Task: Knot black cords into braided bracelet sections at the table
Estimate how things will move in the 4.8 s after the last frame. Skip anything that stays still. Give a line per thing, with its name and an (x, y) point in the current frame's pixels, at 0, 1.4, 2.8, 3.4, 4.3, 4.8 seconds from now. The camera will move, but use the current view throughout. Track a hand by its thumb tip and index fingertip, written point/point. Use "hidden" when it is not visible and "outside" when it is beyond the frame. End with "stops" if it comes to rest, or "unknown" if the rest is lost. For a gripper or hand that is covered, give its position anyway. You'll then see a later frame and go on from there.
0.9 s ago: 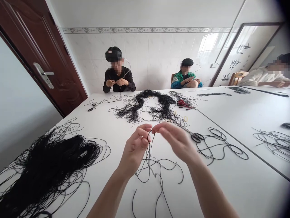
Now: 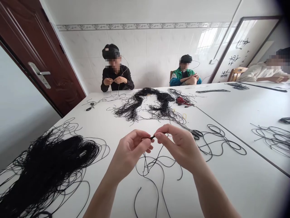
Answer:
black cord with braided knots: (152, 140) (146, 139) (145, 140) (154, 144) (151, 147) (152, 144)
left hand: (148, 136)/(151, 139) (144, 134)/(146, 140) (142, 139)/(146, 148) (146, 144)/(152, 145) (149, 147)/(150, 152) (150, 144)/(153, 149)
right hand: (156, 133)/(155, 140) (146, 146)/(144, 147) (146, 149)/(148, 160) (158, 140)/(156, 139) (156, 144)/(155, 150) (157, 141)/(156, 144)

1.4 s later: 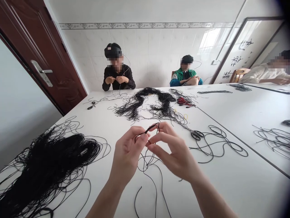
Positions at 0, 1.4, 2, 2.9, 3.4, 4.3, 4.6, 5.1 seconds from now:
black cord with braided knots: (149, 138) (148, 139) (157, 143) (154, 146) (155, 143) (150, 133) (151, 136) (151, 136)
left hand: (147, 133)/(149, 139) (145, 138)/(149, 147) (149, 142)/(155, 143) (152, 146)/(152, 151) (153, 142)/(156, 148) (146, 136)/(149, 141) (148, 138)/(151, 143) (151, 139)/(155, 135)
right hand: (149, 145)/(147, 146) (149, 148)/(151, 159) (161, 139)/(159, 138) (159, 143)/(157, 149) (160, 140)/(159, 143) (156, 141)/(162, 136) (150, 144)/(150, 149) (149, 144)/(150, 149)

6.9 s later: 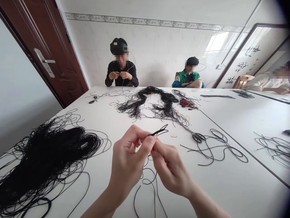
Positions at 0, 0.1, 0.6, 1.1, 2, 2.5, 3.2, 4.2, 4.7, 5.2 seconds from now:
black cord with braided knots: (155, 134) (154, 132) (165, 140) (167, 141) (166, 140) (171, 145) outside outside outside (163, 205)
left hand: (149, 135)/(153, 145) (148, 135)/(152, 145) (156, 140)/(164, 140) (162, 140)/(164, 147) (159, 144)/(169, 147) (160, 148)/(171, 154) (191, 198)/outside outside (139, 204)/outside (136, 178)/(141, 175)
right hand: (154, 152)/(162, 162) (153, 153)/(162, 163) (170, 139)/(168, 138) (171, 140)/(169, 143) (170, 140)/(169, 143) (177, 142)/(178, 150) (200, 199)/(188, 195) outside (201, 183)/(199, 191) (183, 164)/(176, 165)

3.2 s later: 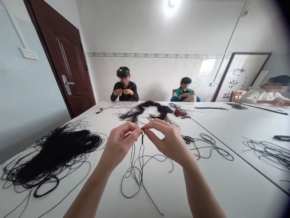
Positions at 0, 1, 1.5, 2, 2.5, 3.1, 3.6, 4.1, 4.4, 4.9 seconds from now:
black cord with braided knots: (142, 145) (154, 176) (145, 173) (146, 178) (132, 182) (141, 184) (158, 168) (155, 167) (156, 142) (160, 134)
left hand: (140, 128)/(140, 137) (156, 158)/(154, 160) (123, 151)/(127, 161) (126, 155)/(130, 154) (99, 141)/(105, 144) (115, 147)/(115, 165) outside (156, 148)/(153, 141) (157, 127)/(155, 132) (155, 135)/(156, 141)
right hand: (146, 132)/(143, 133) (154, 157)/(155, 161) (165, 148)/(165, 155) (162, 148)/(158, 150) (172, 168)/(172, 163) (142, 165)/(141, 170) (173, 134)/(173, 142) (157, 143)/(156, 150) (160, 126)/(159, 133) (160, 135)/(160, 133)

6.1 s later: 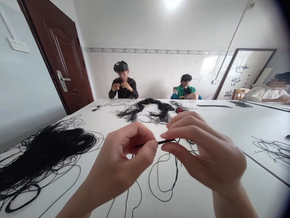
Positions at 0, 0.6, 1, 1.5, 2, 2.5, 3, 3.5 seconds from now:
left hand: (156, 142)/(153, 154) (155, 142)/(153, 149) (156, 141)/(157, 146) (157, 142)/(159, 144) (149, 143)/(157, 147) (148, 141)/(154, 148) (153, 143)/(159, 147) (152, 143)/(157, 148)
right hand: (163, 141)/(167, 145) (166, 138)/(170, 141) (166, 138)/(169, 138) (166, 138)/(168, 142) (165, 139)/(167, 144) (168, 138)/(168, 143) (166, 138)/(168, 146) (168, 139)/(168, 146)

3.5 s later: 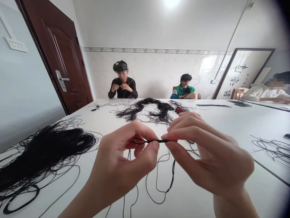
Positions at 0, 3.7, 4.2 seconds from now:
black cord with braided knots: (162, 141) (174, 64) hidden
left hand: (153, 143)/(157, 148) (128, 206)/(137, 194) unknown

